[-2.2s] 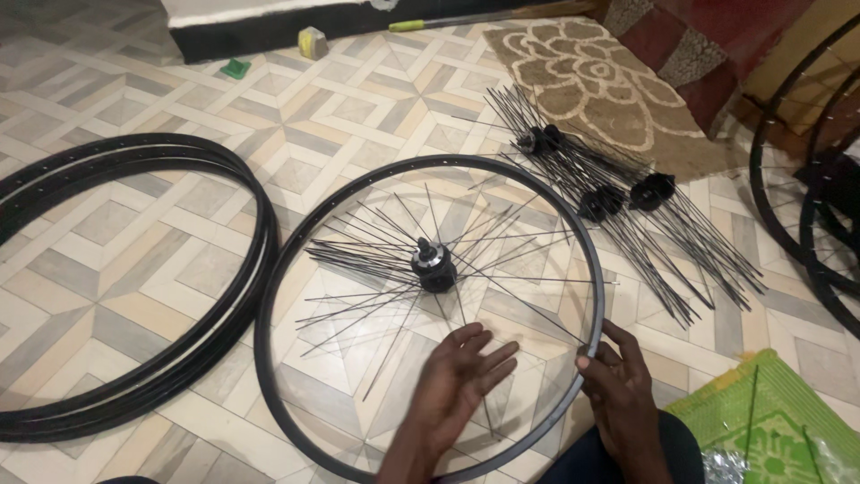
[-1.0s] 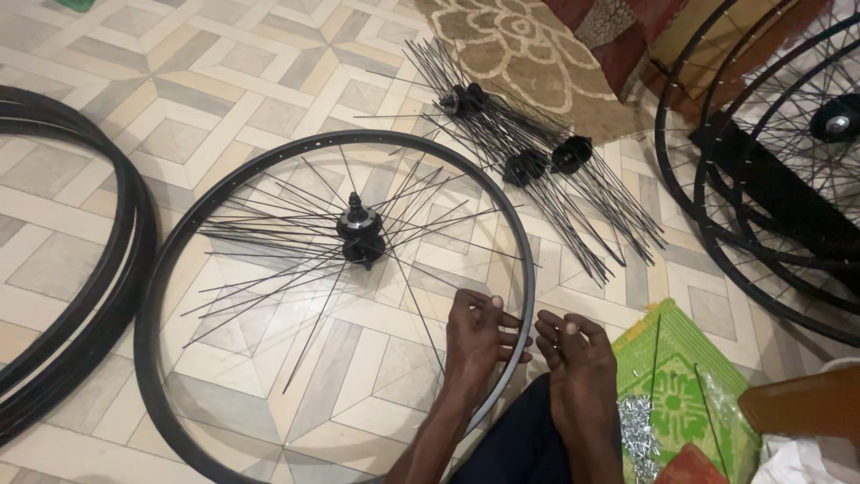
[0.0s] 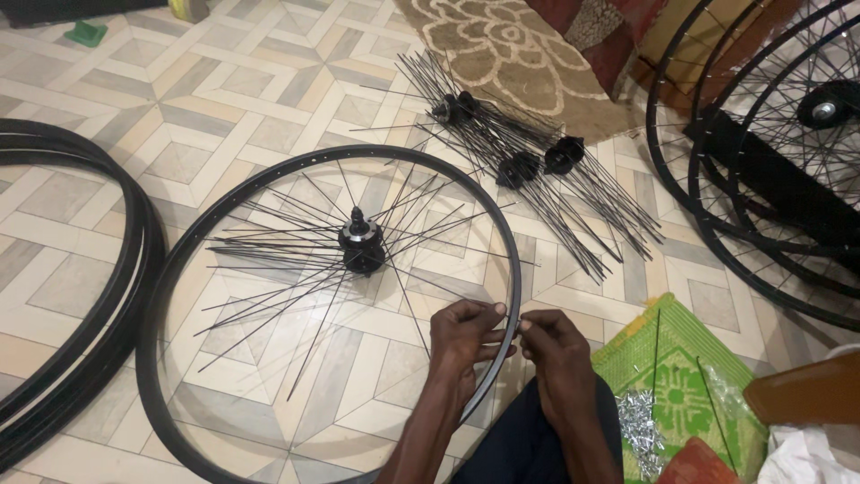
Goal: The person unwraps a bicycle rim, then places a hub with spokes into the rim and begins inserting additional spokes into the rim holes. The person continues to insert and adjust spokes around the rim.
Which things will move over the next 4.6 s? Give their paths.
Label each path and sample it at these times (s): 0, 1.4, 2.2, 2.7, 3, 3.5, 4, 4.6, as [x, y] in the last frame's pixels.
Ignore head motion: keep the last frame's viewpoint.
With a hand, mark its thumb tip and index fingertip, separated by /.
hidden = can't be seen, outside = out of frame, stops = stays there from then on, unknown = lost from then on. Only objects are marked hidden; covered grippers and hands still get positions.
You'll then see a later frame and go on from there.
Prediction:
black bicycle rim: [328, 320] [328, 321] [334, 315] [339, 310] [339, 310] [338, 308] [336, 305] [331, 302]
handful of silver spoke nipples: hidden [523, 353] [533, 340] [554, 331] [547, 339] [543, 346] hidden hidden
left hand: [502, 305]/[499, 313] [484, 297]/[491, 323] [473, 353]/[469, 347] [493, 292]/[485, 297] [496, 290]/[486, 295] [495, 285]/[489, 296] [506, 296]/[500, 304] [505, 296]/[497, 306]
right hand: [525, 322]/[523, 318] [522, 309]/[508, 317] [549, 302]/[514, 306] [564, 322]/[560, 305] [563, 317]/[555, 308] [552, 313]/[543, 307] [543, 320]/[542, 312] [531, 326]/[529, 315]

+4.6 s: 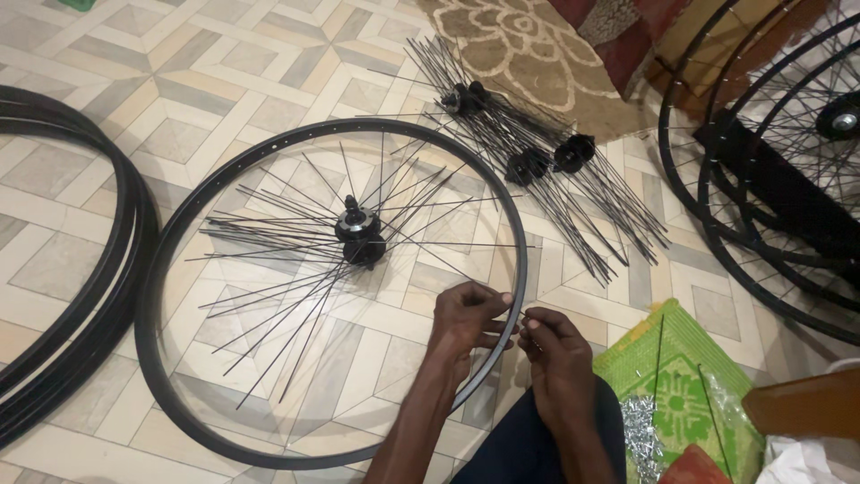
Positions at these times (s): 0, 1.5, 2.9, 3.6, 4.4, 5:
black bicycle rim: [332, 293] [332, 298] [348, 290] [350, 291] [353, 294] [354, 297]
left hand: [511, 295]/[501, 304] [473, 274]/[491, 299] [338, 297]/[344, 276] [402, 313]/[385, 309] [451, 276]/[442, 286] [330, 246]/[329, 230]
right hand: [534, 325]/[532, 314] [525, 307]/[517, 304] [498, 314]/[495, 303] [502, 314]/[499, 298] [507, 319]/[504, 299] [512, 319]/[506, 303]

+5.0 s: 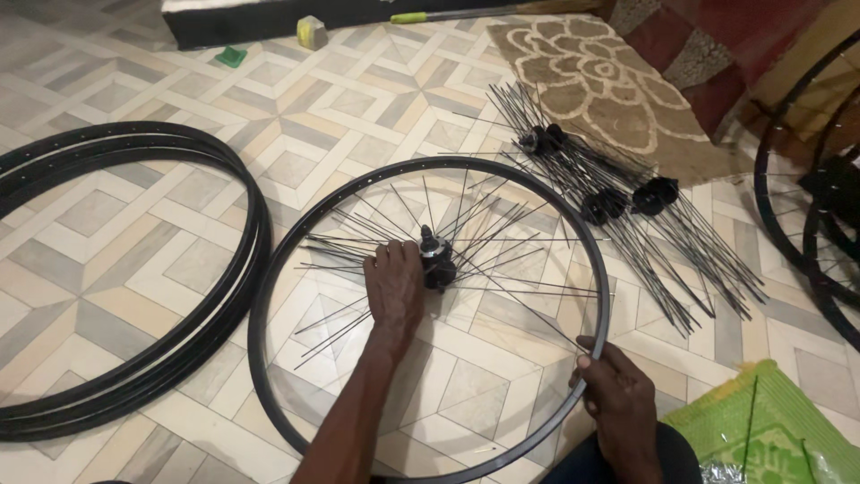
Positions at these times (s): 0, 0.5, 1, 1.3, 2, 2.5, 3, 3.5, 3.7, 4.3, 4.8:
black bicycle rim: [429, 320] [431, 318] [432, 318] [432, 318] [432, 319] [431, 318] [420, 319] [416, 327] [415, 328] [408, 318] [409, 319]
handful of silver spoke nipples: hidden hidden hidden hidden hidden hidden hidden hidden [634, 386] [600, 367] hidden
left hand: [410, 270]/[411, 256] [437, 310]/[431, 300] [430, 296]/[437, 310] [418, 307]/[441, 307] [401, 310]/[417, 320] [429, 325]/[436, 319] [526, 371]/[531, 384] [563, 341]/[558, 351] [565, 336]/[558, 345] [572, 336]/[563, 350] [571, 338]/[563, 353]
right hand: [584, 360]/[578, 343] [584, 357]/[578, 339] [584, 356]/[579, 339] [585, 357]/[580, 340] [587, 357]/[581, 341] [586, 357]/[580, 338] [583, 353]/[577, 336] [634, 373]/[637, 349] [653, 371]/[652, 358] [611, 371]/[605, 362] [598, 374]/[595, 365]

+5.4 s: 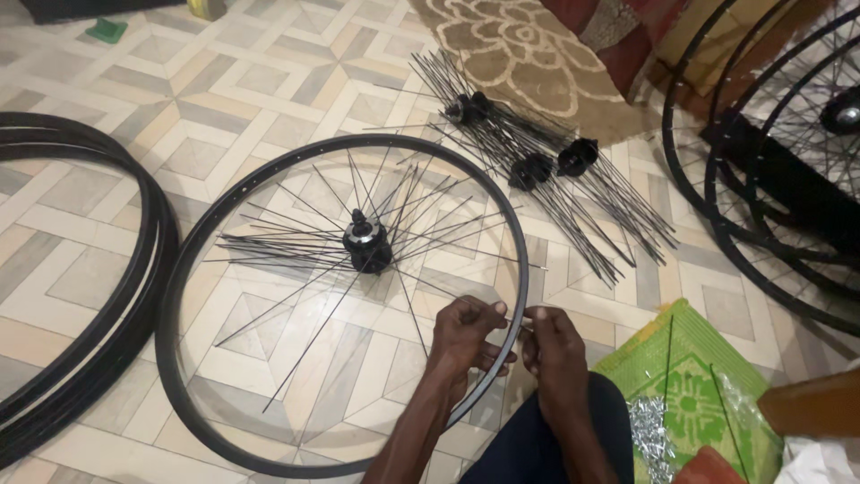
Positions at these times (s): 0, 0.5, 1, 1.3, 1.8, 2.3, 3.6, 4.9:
left hand: [501, 302]/[497, 319] [482, 288]/[492, 317] [488, 296]/[487, 323] [454, 314]/[424, 294] [496, 319]/[488, 326] [506, 304]/[498, 309] [496, 300]/[489, 308] [498, 299]/[493, 308]
right hand: [541, 311]/[524, 314] [530, 320]/[525, 312] [531, 313]/[516, 318] [514, 312]/[515, 302] [572, 306]/[552, 295] [564, 319]/[558, 311] [524, 340]/[528, 332] [529, 337]/[539, 332]

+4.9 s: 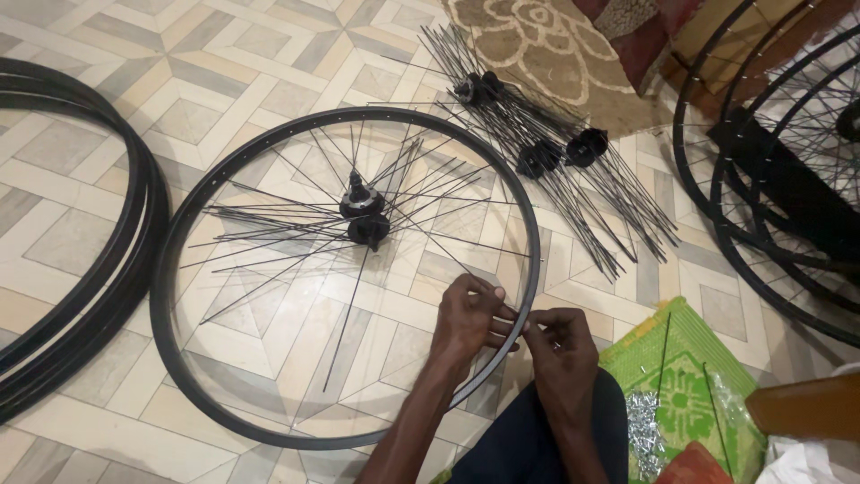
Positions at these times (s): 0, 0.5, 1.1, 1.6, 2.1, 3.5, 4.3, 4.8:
black bicycle rim: [345, 278] [346, 278] [344, 276] [336, 272] [334, 274] [347, 272] [376, 277] [367, 274]
left hand: [500, 287]/[494, 295] [500, 288]/[493, 294] [500, 291]/[493, 298] [501, 290]/[493, 298] [500, 296]/[490, 302] [483, 277]/[493, 291] [409, 262]/[409, 247] [349, 227]/[345, 209]
right hand: [528, 326]/[538, 322] [526, 326]/[534, 319] [524, 324]/[528, 318] [520, 321]/[520, 319] [527, 309]/[521, 311] [523, 313]/[520, 301] [523, 305]/[520, 299] [512, 314]/[513, 301]

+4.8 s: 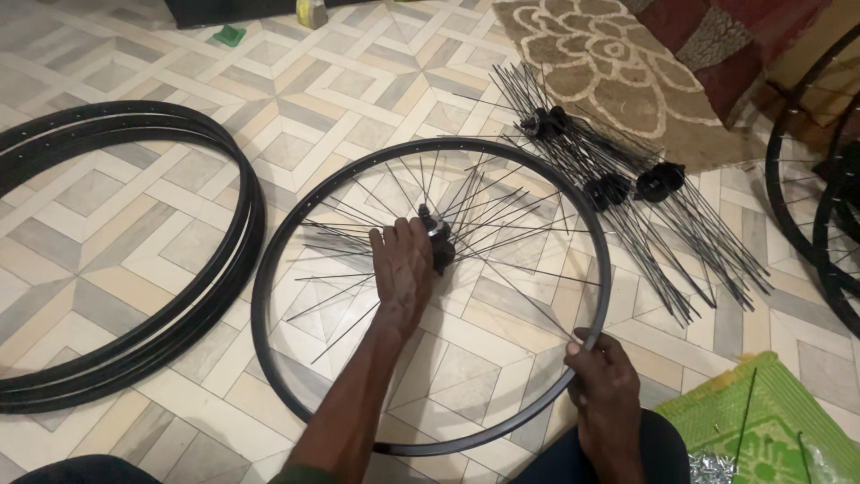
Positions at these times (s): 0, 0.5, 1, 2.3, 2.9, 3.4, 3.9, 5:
black bicycle rim: [431, 296] [431, 295] [432, 303] [408, 318] [402, 319] [388, 329] stops
black wheel hub with spokes: [435, 245] [433, 242] [426, 256] [394, 270] [393, 274] [397, 277] stops
left hand: [418, 250]/[416, 234] [444, 293]/[424, 271] [403, 245]/[434, 243] [390, 306]/[401, 305] [503, 329]/[473, 317] [544, 335]/[544, 351] [546, 332]/[548, 342] [549, 339]/[546, 346]
right hand: [573, 349]/[575, 336] [572, 346]/[571, 332] [594, 336]/[583, 321] [570, 297]/[563, 305] [572, 296]/[566, 291] [599, 339]/[595, 320] [627, 349]/[620, 338] [594, 380]/[601, 373]

